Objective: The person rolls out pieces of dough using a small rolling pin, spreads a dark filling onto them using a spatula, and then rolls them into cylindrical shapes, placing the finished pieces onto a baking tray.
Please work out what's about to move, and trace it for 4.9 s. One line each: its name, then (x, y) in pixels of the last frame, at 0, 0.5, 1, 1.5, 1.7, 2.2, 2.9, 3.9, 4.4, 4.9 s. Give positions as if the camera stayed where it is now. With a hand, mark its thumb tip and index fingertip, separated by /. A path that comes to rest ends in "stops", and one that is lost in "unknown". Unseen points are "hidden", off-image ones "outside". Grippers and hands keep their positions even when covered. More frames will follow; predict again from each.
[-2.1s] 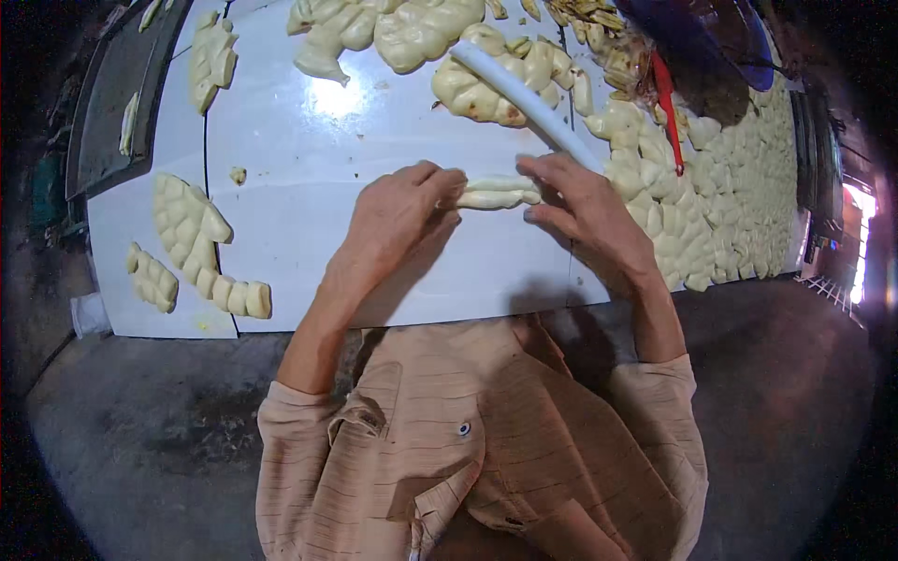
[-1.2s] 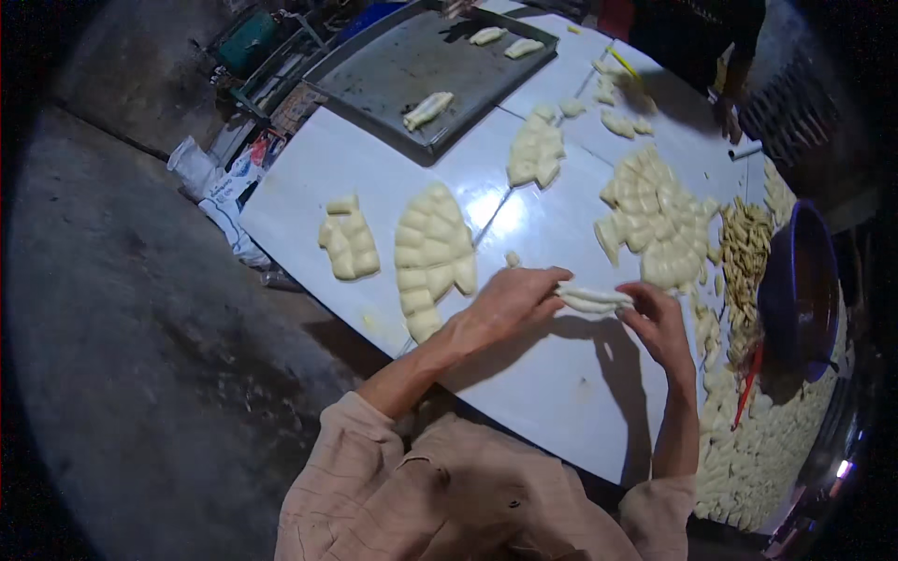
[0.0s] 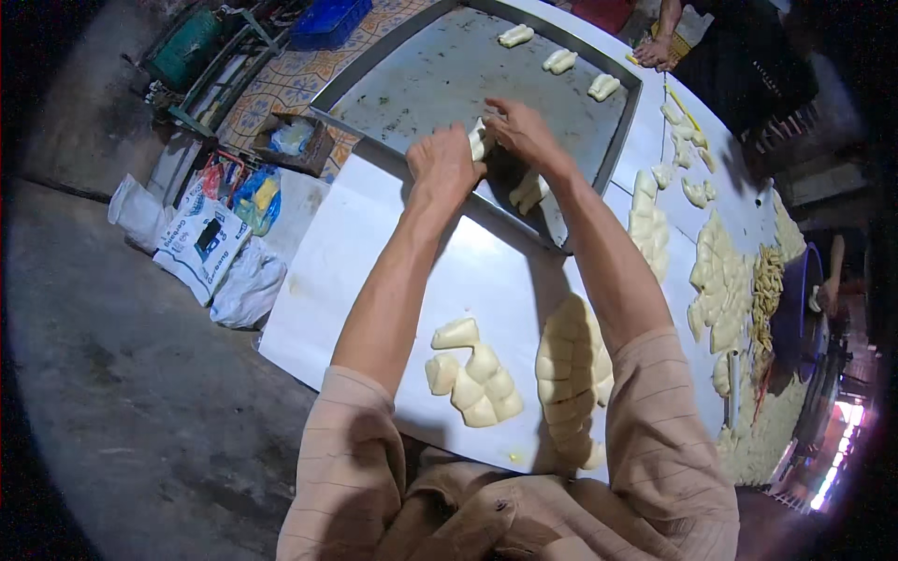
rolled filled dough piece: (480, 139) (496, 149) (513, 161) (532, 175) stops
white rolling pin: (735, 390) (735, 390) (735, 390) (735, 390) (735, 390) (735, 390) (735, 390) (735, 390) (726, 364) (639, 430)
pale dough piece: (598, 453) (598, 453) (598, 453) (598, 453) (598, 453) (598, 453) (637, 454) (641, 421) (639, 416) (649, 416)
left hand: (479, 161)/(458, 140) (432, 179)/(394, 128) (382, 363)/(336, 324) (463, 403)/(433, 363) (517, 433)/(510, 394) (539, 445)/(529, 414) (561, 446)/(572, 427) (618, 457)/(638, 410) (623, 464)/(634, 420) (615, 438)/(623, 399)
right hand: (483, 116)/(485, 101) (533, 388)/(530, 358) (545, 482)/(552, 440) (567, 457)/(603, 404) (655, 431)/(689, 412) (674, 407)/(692, 388) (619, 457)/(622, 444) (616, 450)/(640, 406) (724, 389)/(733, 375) (635, 434)/(646, 409)

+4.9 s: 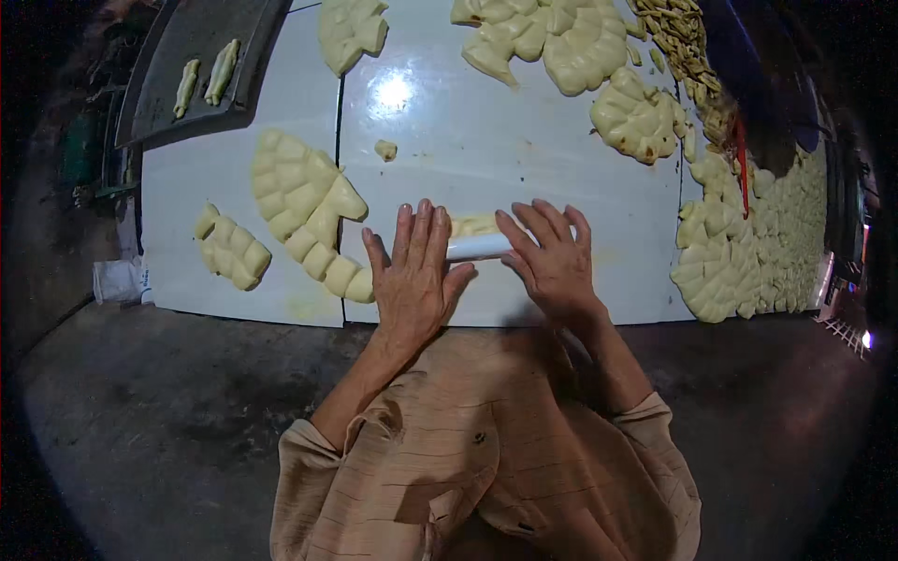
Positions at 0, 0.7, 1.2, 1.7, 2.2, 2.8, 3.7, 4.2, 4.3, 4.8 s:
white rolling pin: (480, 247) (491, 183) (490, 255) (483, 235) (490, 160) (588, 139) (576, 134) stops
pale dough piece: (488, 58) (488, 58) (488, 58) (488, 58) (488, 58) (488, 58) (516, 56) (523, 56) (523, 56) (541, 80)
left hand: (468, 266)/(440, 209) (486, 144)/(452, 81) (474, 250)/(454, 199) (466, 234)/(426, 191) (464, 81)/(429, 43) (478, 217)/(469, 161) (509, 66)/(503, 53) (502, 58)/(496, 49) (500, 58)/(496, 48) (512, 79)/(518, 71)
right hand: (506, 254)/(501, 214) (510, 209)/(521, 172) (511, 274)/(515, 226) (510, 234)/(514, 188) (514, 93)/(537, 55) (555, 127)/(572, 99) (525, 67)/(534, 53) (519, 64)/(535, 56) (525, 64)/(531, 45) (530, 89)/(528, 75)

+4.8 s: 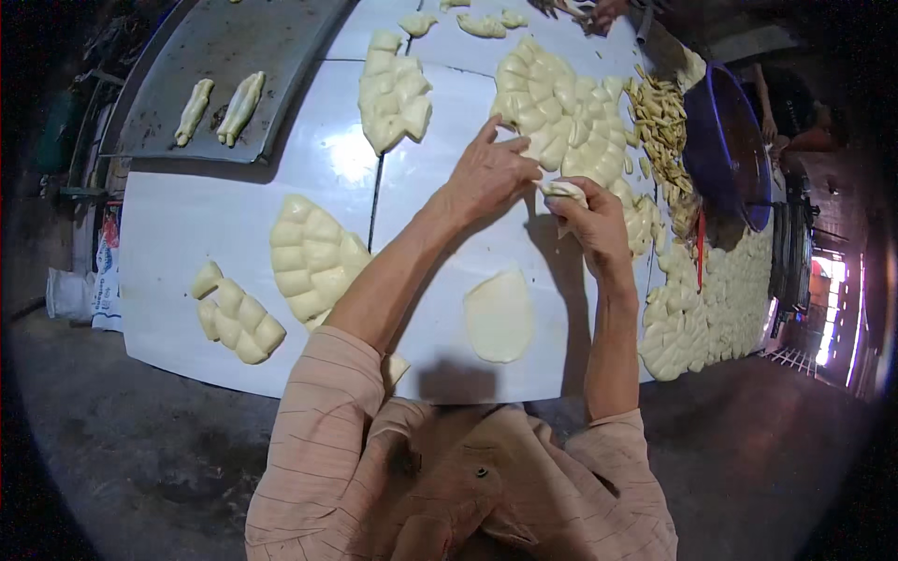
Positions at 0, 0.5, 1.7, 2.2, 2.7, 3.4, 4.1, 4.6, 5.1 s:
white rolling pin: (573, 235) (573, 235) (573, 235) (573, 235) (573, 235) (573, 235) (585, 244) (575, 306) (584, 284)
pale dough piece: (564, 195) (617, 287) (607, 304) (606, 307) (601, 309) (581, 319) (583, 320) (592, 322) (592, 322)
left hand: (530, 183)/(536, 175) (532, 205)/(551, 164) (580, 313)/(577, 293) (555, 271)/(556, 260) (522, 189)/(528, 140) (573, 361)/(570, 311) (568, 369)/(572, 327) (565, 294)/(555, 256) (584, 270)/(573, 215)
right hand: (550, 199)/(547, 183) (628, 292)/(613, 261) (593, 303)/(586, 294) (582, 317)/(579, 306) (595, 308)/(592, 289) (565, 365)/(582, 309) (609, 283)/(617, 256) (600, 284)/(603, 254) (601, 303)/(608, 278)

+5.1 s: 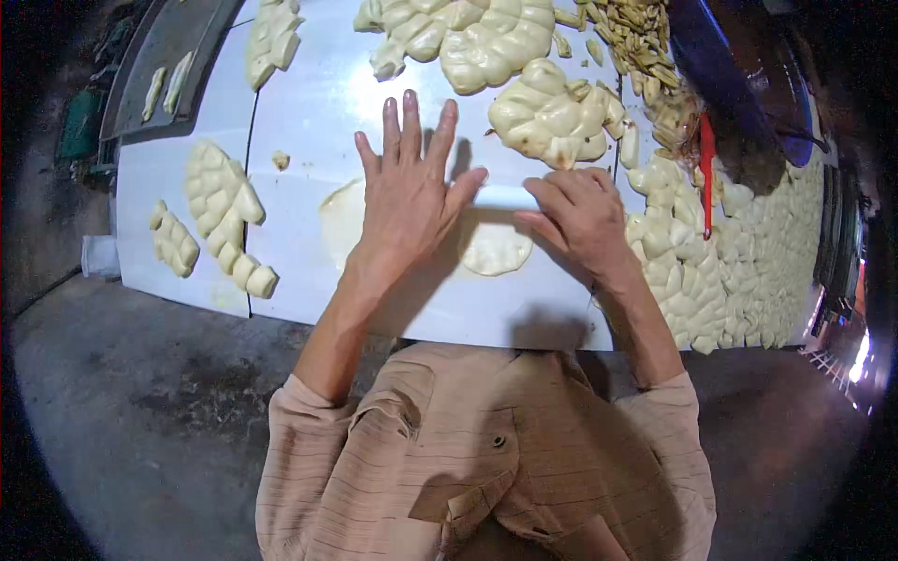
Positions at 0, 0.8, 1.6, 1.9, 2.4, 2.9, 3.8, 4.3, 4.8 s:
white rolling pin: (498, 198) (492, 298) (475, 165) (460, 178) (354, 197) (338, 148) (576, 193) stops
red spatula: (707, 171) (707, 171) (707, 171) (707, 171) (707, 171) (707, 171) (702, 145) (708, 161) (761, 74)
left hand: (482, 174)/(449, 104) (491, 306)/(462, 255) (473, 71)/(453, 26) (280, 180)/(271, 149) (332, 163)/(314, 127) (296, 92)/(277, 59) (374, 266)/(345, 220) (399, 297)/(364, 263) (367, 297)/(337, 270)
right hand: (523, 223)/(528, 187) (523, 297)/(518, 261) (500, 177)/(505, 130) (496, 207)/(498, 165) (378, 163)/(382, 118) (388, 168)/(378, 132) (691, 181)/(706, 170) (711, 194)/(713, 186) (780, 97)/(779, 92)

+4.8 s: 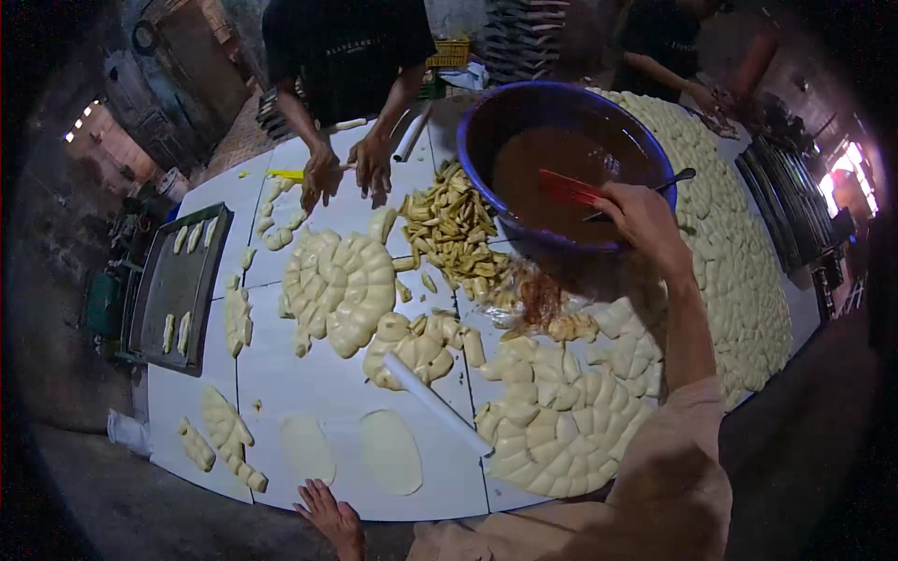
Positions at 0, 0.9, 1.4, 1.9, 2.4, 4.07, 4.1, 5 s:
red spatula: (575, 191) (567, 221) (570, 220) (555, 237) (434, 446) (403, 451) (393, 450) (368, 425)
left hand: (339, 495)/(317, 477) (339, 500)/(316, 482) (337, 500)/(317, 480) (340, 501)/(320, 482) (351, 492)/(328, 474) (412, 495)/(375, 469) (416, 496)/(374, 469) (352, 485)/(316, 460)
right hand: (598, 196)/(603, 187) (578, 221)/(593, 228) (582, 220)/(599, 230) (572, 236)/(585, 248) (459, 441)/(468, 430) (425, 463)/(436, 450) (416, 463)/(427, 447) (397, 427)/(401, 427)

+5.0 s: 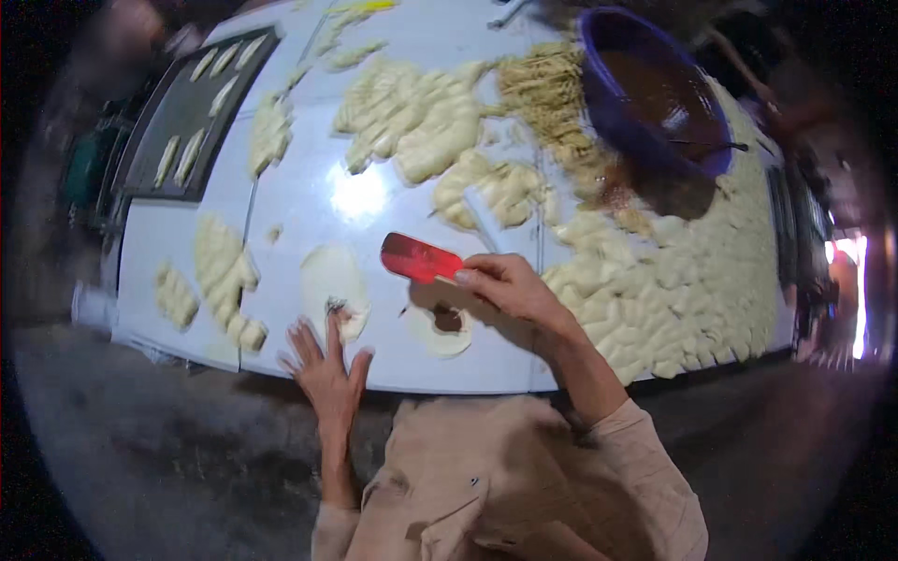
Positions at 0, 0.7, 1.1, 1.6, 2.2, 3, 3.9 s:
red spatula: (429, 262) (636, 132) (649, 137) (663, 135) (617, 158) (384, 293) (513, 172)
left hand: (366, 348)/(328, 313) (345, 354)/(313, 326) (343, 356)/(310, 328) (345, 349)/(314, 323) (369, 349)/(340, 316) (382, 340)/(357, 294) (359, 350)/(334, 312)
right hand: (465, 270)/(462, 274) (644, 135)/(651, 135) (660, 142)/(670, 155) (675, 140)/(681, 153) (636, 167)/(633, 176) (400, 304)/(413, 292) (535, 203)/(526, 212)

